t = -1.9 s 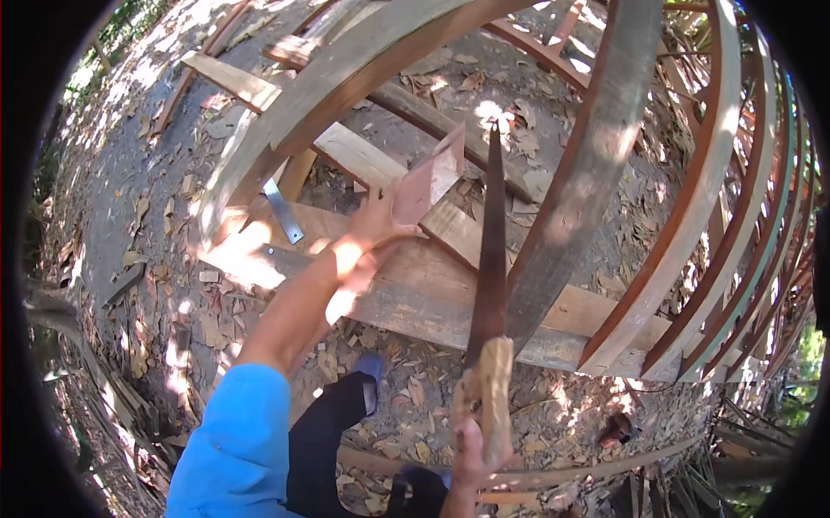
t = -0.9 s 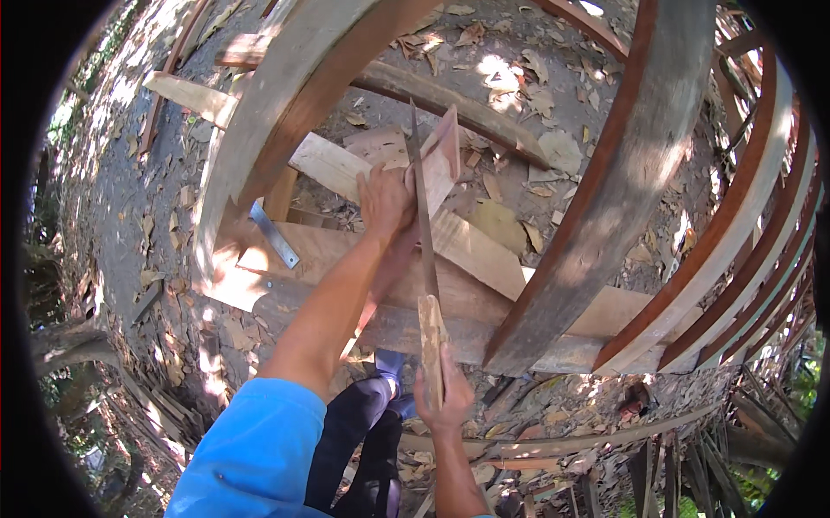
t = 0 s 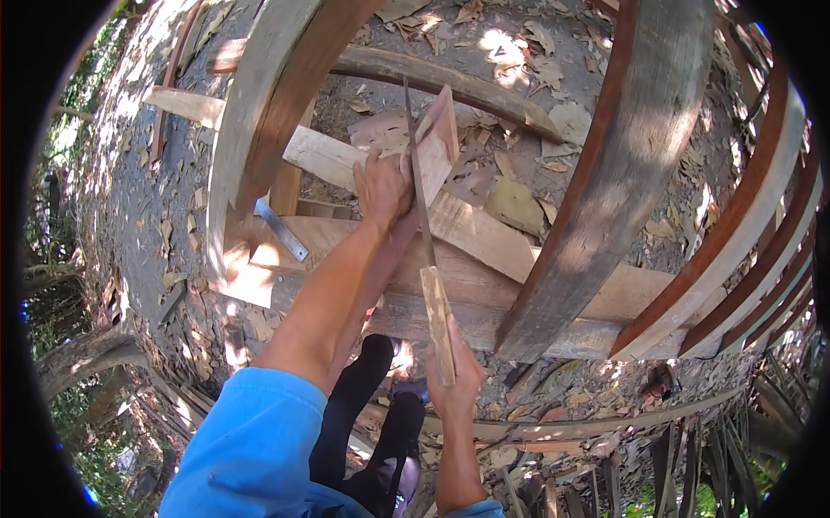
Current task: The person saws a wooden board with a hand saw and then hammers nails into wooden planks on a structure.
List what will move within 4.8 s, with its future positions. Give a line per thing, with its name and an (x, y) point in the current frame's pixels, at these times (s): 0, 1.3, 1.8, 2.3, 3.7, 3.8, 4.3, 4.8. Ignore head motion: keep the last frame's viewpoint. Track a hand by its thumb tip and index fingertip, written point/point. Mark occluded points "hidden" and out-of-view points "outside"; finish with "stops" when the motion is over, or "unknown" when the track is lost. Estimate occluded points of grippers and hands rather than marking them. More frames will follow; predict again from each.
hand saw with wooden handle: (427, 240) (412, 194) (413, 171) (415, 178) (413, 168) (402, 229) (417, 264) (420, 284)
reddish notched wooden board: (399, 240) (384, 255) (387, 255) (387, 258) (376, 261) (365, 256) (378, 253) (373, 249)
left hand: (407, 154)/(402, 163) (400, 157)/(392, 163) (404, 156)/(398, 158) (413, 173)/(399, 159) (404, 169)/(399, 158) (384, 169)/(378, 166) (401, 163)/(391, 149) (395, 169)/(385, 151)
right hand: (432, 349)/(456, 315) (415, 303)/(440, 253) (413, 283)/(436, 236) (419, 271)/(436, 228) (411, 267)/(434, 220) (406, 328)/(424, 289) (420, 366)/(441, 329) (427, 385)/(446, 351)

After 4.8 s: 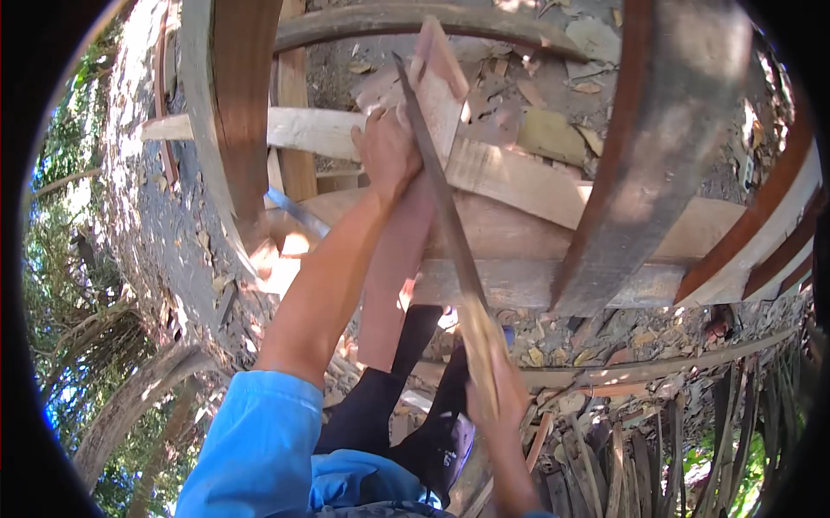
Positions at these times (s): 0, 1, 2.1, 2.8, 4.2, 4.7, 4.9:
hand saw with wooden handle: (459, 253) (467, 263) (415, 132) (432, 138) (494, 206) (451, 124) (493, 226)
reddish notched wooden board: (407, 214) (409, 213) (375, 223) (387, 225) (386, 227) (409, 212) (410, 208)
left hand: (412, 123)/(396, 105) (408, 111)/(398, 114) (383, 114)/(380, 109) (408, 115)/(404, 118) (421, 98)/(413, 94) (422, 94)/(418, 98) (419, 105)/(416, 111)
right hand: (480, 366)/(497, 329) (488, 389)/(507, 351) (422, 246)/(440, 179) (428, 250)/(452, 186) (484, 336)/(499, 320) (456, 211)/(472, 212) (480, 371)/(505, 343)

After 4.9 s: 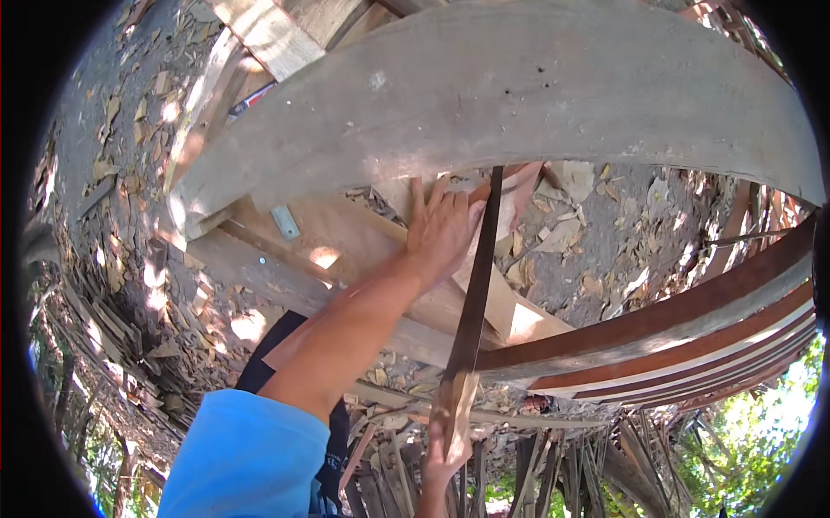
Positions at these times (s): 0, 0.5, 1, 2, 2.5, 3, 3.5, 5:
hand saw with wooden handle: (471, 324) (465, 339) (463, 340) (483, 266) (509, 254) (508, 314) (463, 309) (426, 352)
reddish notched wooden board: (412, 275) (414, 277) (413, 280) (416, 276) (419, 280) (410, 279) (425, 283) (393, 279)
left hand: (479, 203)/(464, 195) (477, 199)/(463, 195) (476, 205)/(463, 197) (479, 198)/(466, 188) (488, 209)/(478, 194) (485, 207)/(478, 198) (477, 204)/(475, 185) (463, 208)/(455, 185)
right hand: (435, 422)/(455, 406) (434, 429)/(456, 413) (439, 428)/(457, 408) (455, 344)/(469, 331) (492, 328)/(497, 327) (480, 401)/(486, 387) (423, 396)/(450, 382) (407, 417)/(429, 405)

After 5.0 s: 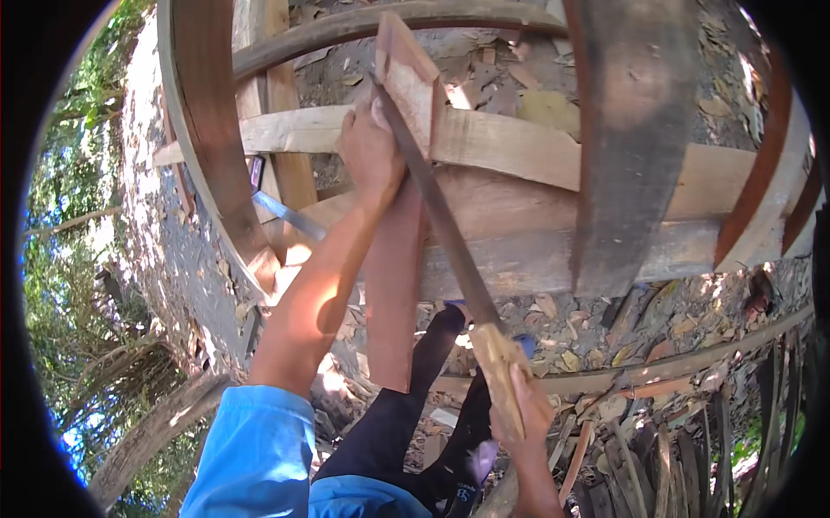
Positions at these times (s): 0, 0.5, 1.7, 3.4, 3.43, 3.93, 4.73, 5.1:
hand saw with wooden handle: (464, 269) (403, 160) (514, 290) (467, 381) (473, 375) (476, 355) (475, 342) (509, 289)
reddish notched wooden board: (401, 218) (388, 231) (440, 296) (418, 276) (422, 277) (431, 284) (424, 284) (425, 294)
left hand: (379, 105)/(371, 100) (400, 117)/(382, 100) (508, 212)/(487, 205) (482, 204)/(473, 172) (483, 206)/(476, 177) (504, 212)/(482, 192) (499, 222)/(483, 202) (500, 245)/(497, 221)
right hand: (495, 381)/(507, 346) (429, 254)/(445, 205) (469, 360)/(506, 343) (447, 400)/(464, 394) (449, 398)/(468, 392) (442, 406)/(470, 400) (447, 391)/(474, 384) (463, 337)/(492, 324)

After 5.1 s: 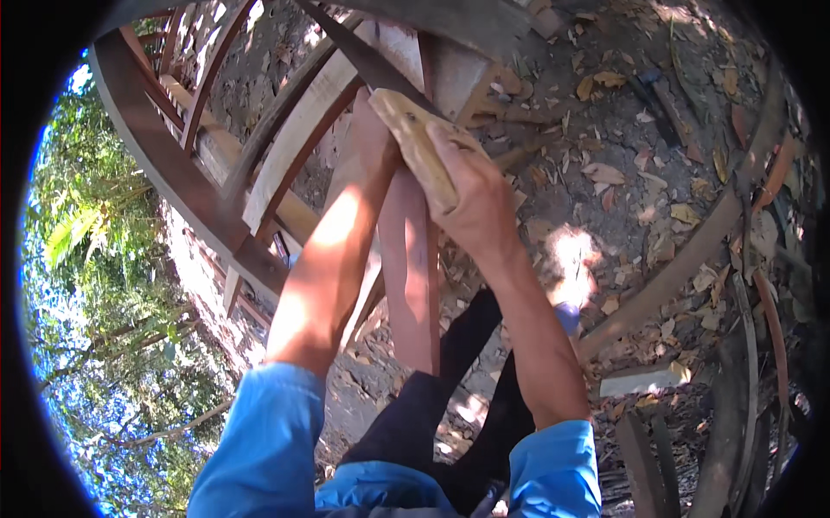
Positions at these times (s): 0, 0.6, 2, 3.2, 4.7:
hand saw with wooden handle: (396, 93) (414, 109) (416, 115) (492, 214) (486, 215)
reddish notched wooden board: (407, 201) (410, 201) (401, 187) (408, 182) (392, 193)
left hand: (406, 98)/(395, 92) (410, 99)/(386, 90) (374, 67)/(383, 92) (369, 53)/(379, 86) (359, 74)/(357, 84)
right hand: (439, 189)/(437, 142) (447, 207)/(449, 151) (460, 225)/(466, 171) (525, 313)/(538, 276) (514, 300)/(523, 261)

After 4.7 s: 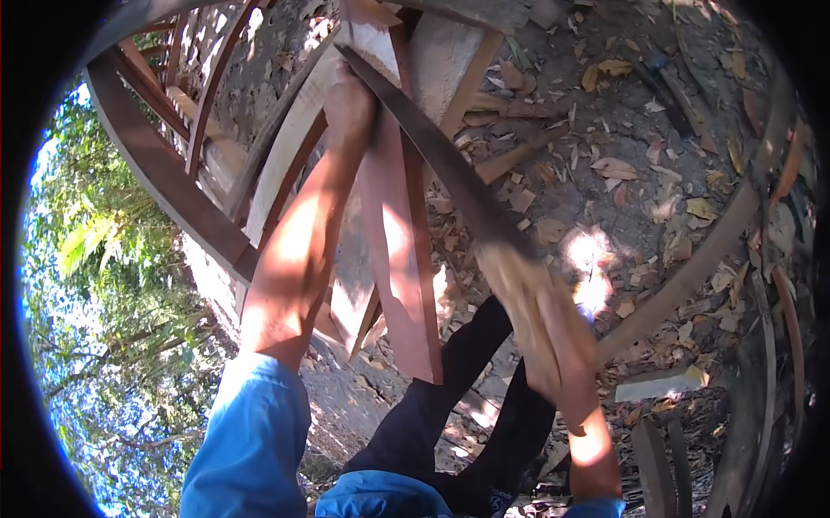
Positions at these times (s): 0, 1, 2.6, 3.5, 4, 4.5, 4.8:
hand saw with wooden handle: (480, 214) (425, 150) (490, 187) (486, 239) (431, 194) (451, 196) (431, 144)
reddish notched wooden board: (393, 194) (400, 211) (419, 219) (386, 208) (364, 211) stops
left hand: (352, 75)/(352, 85) (380, 79)/(371, 102) (360, 90)/(358, 106) (363, 63)/(379, 84) (350, 64)/(355, 89) (340, 62)/(353, 77) (350, 56)/(356, 71)
right hand: (514, 305)/(521, 263) (477, 268)/(479, 206) (507, 271)/(515, 221) (507, 352)/(529, 302) (466, 302)/(483, 251) (467, 295)/(488, 243) (462, 249)/(470, 192)

